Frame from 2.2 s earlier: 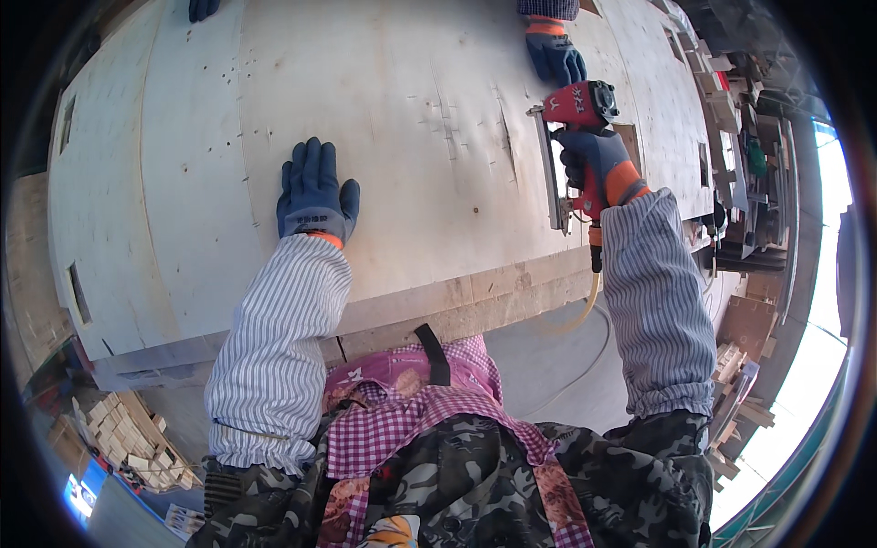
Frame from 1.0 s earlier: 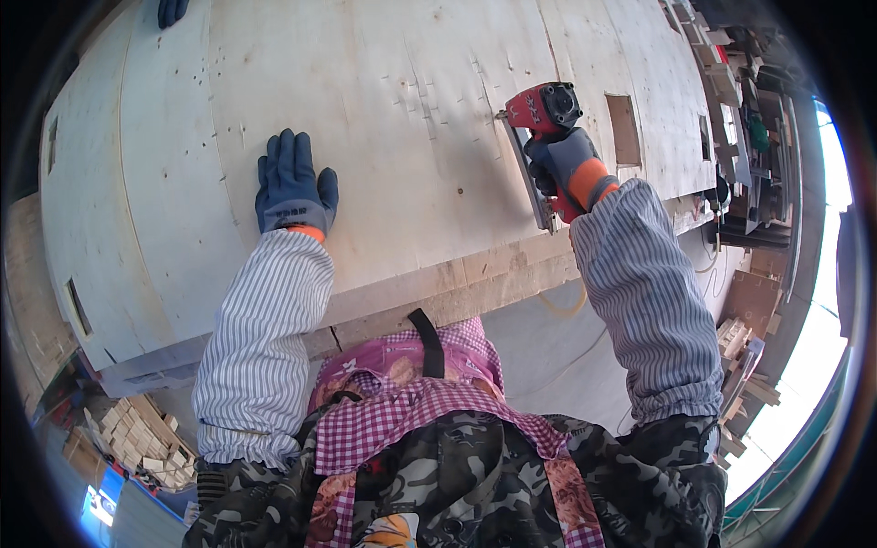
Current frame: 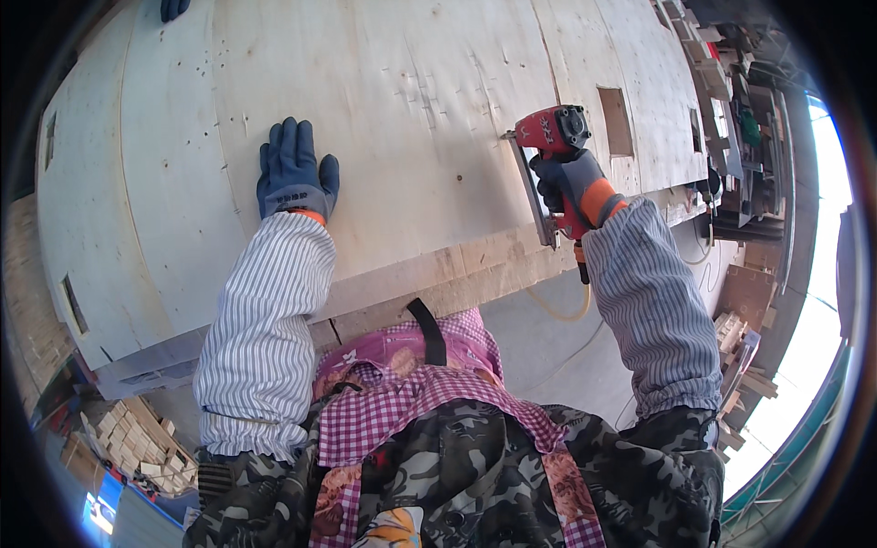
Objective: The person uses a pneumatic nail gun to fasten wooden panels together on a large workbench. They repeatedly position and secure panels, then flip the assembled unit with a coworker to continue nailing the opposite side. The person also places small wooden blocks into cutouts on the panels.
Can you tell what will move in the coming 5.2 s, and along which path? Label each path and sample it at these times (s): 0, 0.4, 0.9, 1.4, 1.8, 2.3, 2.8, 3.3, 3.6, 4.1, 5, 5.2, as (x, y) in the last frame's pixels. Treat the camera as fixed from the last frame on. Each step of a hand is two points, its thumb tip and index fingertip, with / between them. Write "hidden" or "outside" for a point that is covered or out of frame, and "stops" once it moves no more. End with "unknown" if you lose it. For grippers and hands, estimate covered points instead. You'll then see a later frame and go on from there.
red pneumatic nail gun: (550, 151) (542, 155) (544, 212) (534, 200) (534, 198) (536, 197) (534, 197) (535, 197) (530, 195) (532, 197) (535, 201) (538, 201)
right hand: (536, 164)/(539, 168) (528, 171)/(531, 168) (528, 211)/(530, 214) (522, 220)/(520, 224) (523, 216)/(519, 223) stops

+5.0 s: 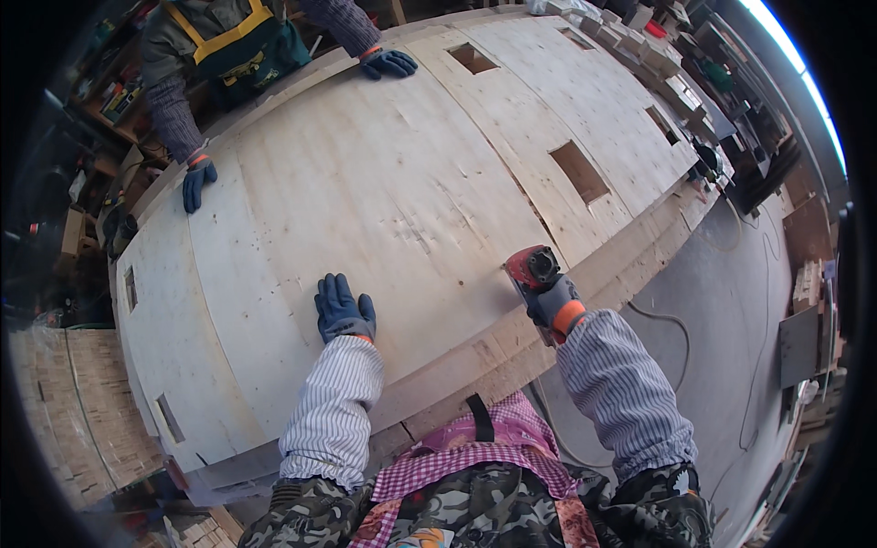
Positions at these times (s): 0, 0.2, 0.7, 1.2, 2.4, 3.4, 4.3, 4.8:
red pneumatic nail gun: (533, 275) (535, 275) (535, 276) (534, 275) (509, 197) (513, 193) (499, 189) (493, 238)
right hand: (528, 290)/(527, 297) (528, 289)/(528, 295) (530, 291)/(530, 298) (528, 290)/(532, 297) (507, 214)/(513, 207) (516, 209)/(517, 213) (494, 208)/(506, 206) (495, 270)/(494, 258)

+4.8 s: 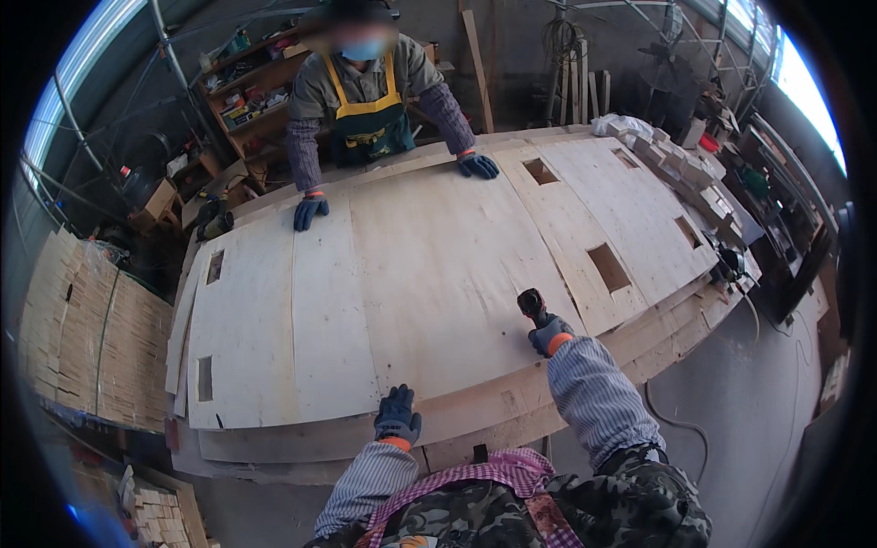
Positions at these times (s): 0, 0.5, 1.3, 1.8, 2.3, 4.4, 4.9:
red pneumatic nail gun: (533, 308) (612, 455) (629, 507) (650, 484) (665, 444) (622, 295) (622, 295)
left hand: (417, 415)/(408, 388) (407, 411)/(387, 381) (623, 351)/(620, 317) (441, 371)/(396, 365) unknown
right hand: (530, 333)/(532, 325) (595, 471)/(599, 468) (618, 509)/(616, 517) (638, 488)/(642, 494) (655, 452)/(655, 450) (624, 318)/(623, 317) (624, 310)/(623, 312)

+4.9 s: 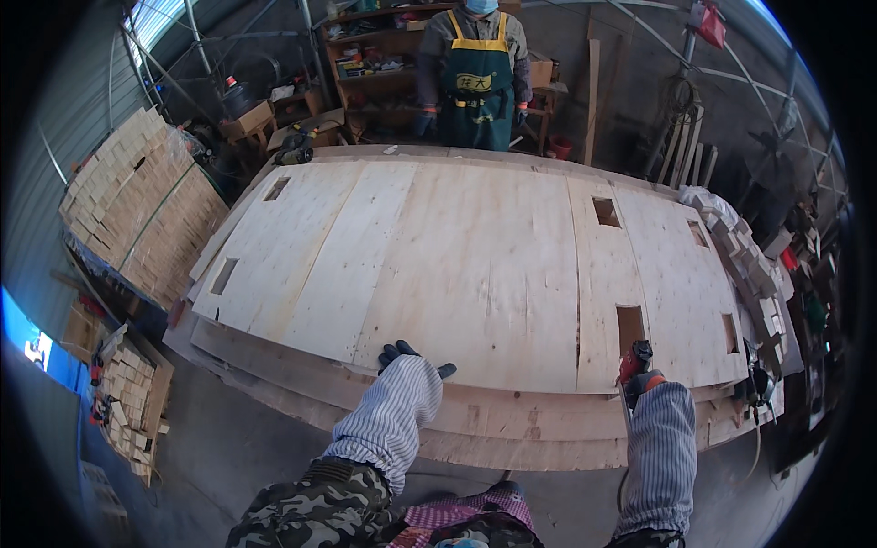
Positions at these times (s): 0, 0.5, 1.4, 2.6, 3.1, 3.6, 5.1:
red pneumatic nail gun: (634, 364) (630, 368) (637, 393) (778, 393) (763, 391) (762, 403) (771, 397)
right hand: (629, 381)/(628, 383) (624, 389)/(622, 393) (619, 417)/(616, 415) (779, 388)/(777, 392) (758, 377)/(756, 383) (757, 379)/(756, 382) (640, 405)/(627, 401)

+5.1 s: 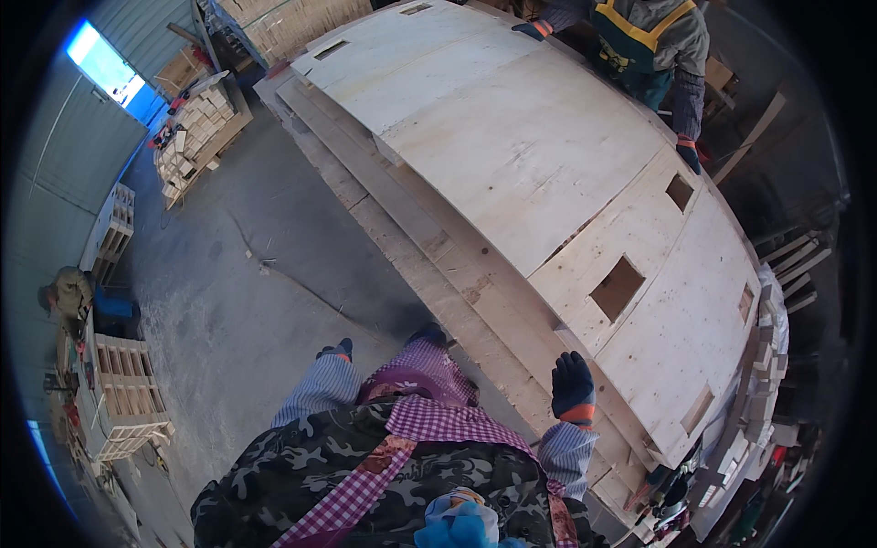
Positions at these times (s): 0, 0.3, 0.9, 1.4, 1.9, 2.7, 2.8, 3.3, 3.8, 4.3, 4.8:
large plywood panel with rectangular cutouts: (528, 151) (528, 151) (528, 143) (535, 131) (553, 125) (562, 80) (561, 76) (551, 76) (558, 85) (568, 100) (558, 118)
left hand: (352, 340)/(337, 346) (388, 246)/(387, 261) (404, 164)/(419, 174) (392, 143)/(407, 154) (431, 149)/(440, 142) (436, 131)/(445, 132) (438, 130)/(448, 132) (442, 128)/(453, 132) (436, 125)/(447, 126) (438, 126)/(447, 127) (435, 139)/(441, 145)
right hand: (576, 367)/(570, 353) (563, 368)/(560, 355) (565, 339)/(558, 329) (563, 330)/(559, 318) (574, 299)/(572, 290) (572, 264)/(571, 262) (569, 264)/(567, 260) (564, 264)/(561, 256) (570, 268)/(568, 265) (576, 271)/(577, 268) (581, 296)/(582, 290)

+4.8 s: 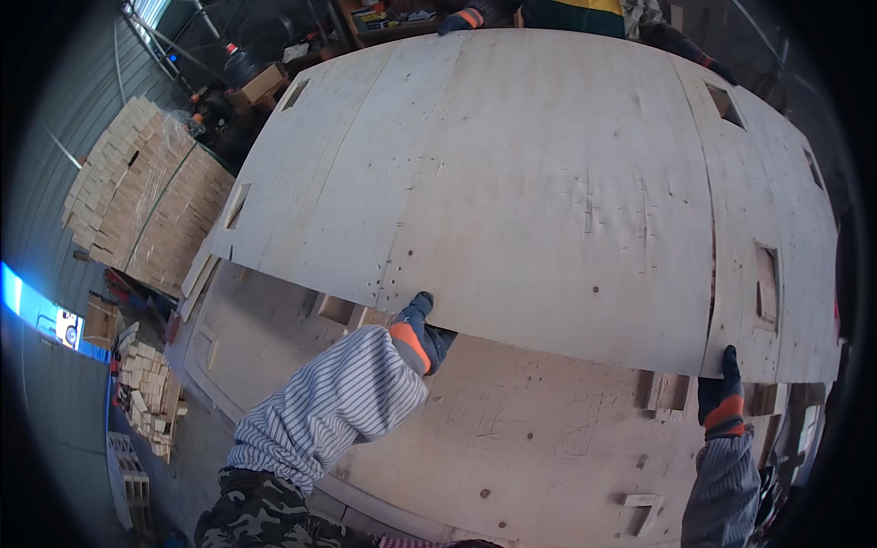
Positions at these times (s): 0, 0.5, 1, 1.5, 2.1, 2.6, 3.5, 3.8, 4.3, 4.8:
large plywood panel with rectangular cutouts: (548, 164) (538, 203) (539, 219) (528, 212) (531, 195) (539, 200) (570, 191) (568, 183) (550, 184) (540, 205)
left hand: (424, 293)/(435, 296) (442, 327)/(448, 344) (458, 344)/(466, 353) (391, 353)/(413, 355) (386, 342)/(411, 357) (398, 343)/(421, 363) unknown
right hand: (732, 350)/(721, 341) (727, 363)/(708, 371) (718, 367)/(696, 372) (698, 404)/(691, 413) (703, 388)/(693, 405) (706, 380)/(702, 411) (703, 367)/(685, 403) (704, 368)/(687, 402) (715, 372)/(699, 405) (711, 399)/(698, 416)

